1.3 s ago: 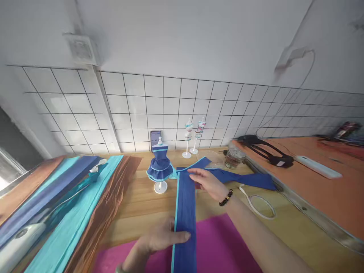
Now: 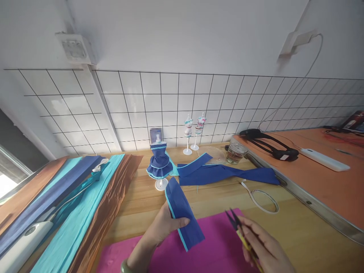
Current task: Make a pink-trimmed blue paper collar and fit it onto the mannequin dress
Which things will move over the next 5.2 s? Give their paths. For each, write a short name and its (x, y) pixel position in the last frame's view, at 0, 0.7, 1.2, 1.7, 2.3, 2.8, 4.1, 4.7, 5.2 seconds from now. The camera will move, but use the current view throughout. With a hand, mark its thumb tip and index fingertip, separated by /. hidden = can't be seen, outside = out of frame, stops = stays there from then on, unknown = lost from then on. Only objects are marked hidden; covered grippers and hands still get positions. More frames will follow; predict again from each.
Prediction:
yellow-handled thread snips: (242, 236) (226, 248) (212, 258) (211, 258) (211, 259) (212, 259) (223, 246) (217, 252) (212, 259)
left hand: (191, 221)/(186, 201) (187, 213)/(182, 200) (190, 216)/(186, 199) (190, 218)/(187, 201) (190, 219)/(187, 202) (190, 218)/(186, 202) (190, 220)/(187, 202) (190, 217)/(186, 203) (189, 217)/(186, 203)

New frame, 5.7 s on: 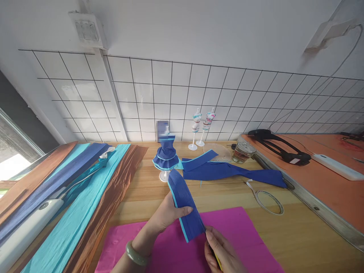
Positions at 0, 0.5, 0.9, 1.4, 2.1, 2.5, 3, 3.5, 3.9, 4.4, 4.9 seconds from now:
yellow-handled thread snips: (213, 248) (212, 247) (211, 246) (211, 245) (209, 242) stops
left hand: (193, 208)/(190, 194) (193, 208)/(190, 196) (193, 209)/(190, 194) (194, 210)/(191, 197) (195, 214)/(194, 194) (196, 214)/(194, 192) (196, 213)/(194, 196) (195, 213)/(193, 198) (196, 215)/(194, 194) (197, 218)/(196, 200) (198, 219)/(197, 199)
right hand: (205, 229)/(208, 251) (204, 228)/(203, 244) (204, 229)/(204, 243) (204, 229)/(205, 245) (203, 223)/(198, 229) (202, 223)/(199, 237) (202, 223)/(198, 232) (202, 223)/(196, 228) (201, 221)/(194, 221) (202, 217)/(195, 216) (201, 217)/(194, 216)

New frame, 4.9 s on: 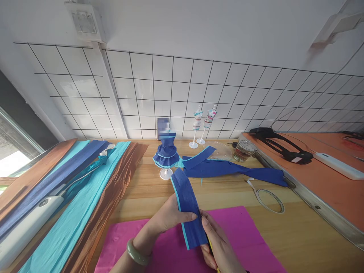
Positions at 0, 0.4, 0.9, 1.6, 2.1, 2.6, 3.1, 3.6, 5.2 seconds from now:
blue paper strip with turquoise trim: (188, 209) (188, 208) (189, 208) (188, 212) (190, 217) (191, 221) (190, 221) (190, 221) (190, 217)
yellow-handled thread snips: (208, 240) (208, 240) (208, 240) (207, 240) (211, 252) (211, 255) (212, 258) (211, 257) hidden
left hand: (199, 218)/(197, 197) (199, 218)/(197, 200) (199, 217)/(196, 198) (195, 206)/(193, 202) (197, 211)/(196, 195) (197, 212)/(196, 198) (197, 216)/(197, 201) (197, 216)/(196, 204) (196, 209)/(195, 201)

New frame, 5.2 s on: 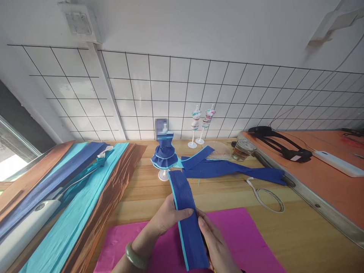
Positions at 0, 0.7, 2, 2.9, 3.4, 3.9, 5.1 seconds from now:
left hand: (194, 210)/(193, 203) (195, 213)/(195, 205) (194, 213)/(191, 190) (191, 205)/(191, 191) (195, 212)/(194, 195) (195, 212)/(193, 191) (194, 209)/(194, 195)

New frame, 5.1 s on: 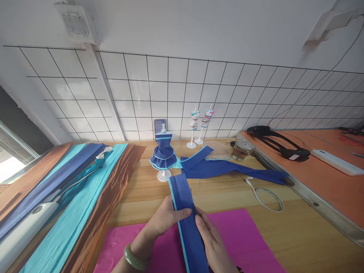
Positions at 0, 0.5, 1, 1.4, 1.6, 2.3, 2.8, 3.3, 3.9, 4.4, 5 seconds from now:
left hand: (193, 210)/(193, 196) (193, 208)/(193, 208) (193, 212)/(194, 196) (194, 212)/(193, 194) (190, 205)/(192, 203) (194, 210)/(195, 206) (192, 207)/(194, 204) (195, 210)/(196, 203) (194, 210)/(195, 203) stops

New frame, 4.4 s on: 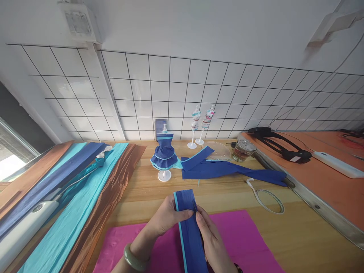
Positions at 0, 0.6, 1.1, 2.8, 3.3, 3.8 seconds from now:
left hand: (195, 212)/(196, 206) (194, 209)/(195, 207) (193, 211)/(192, 193) stops

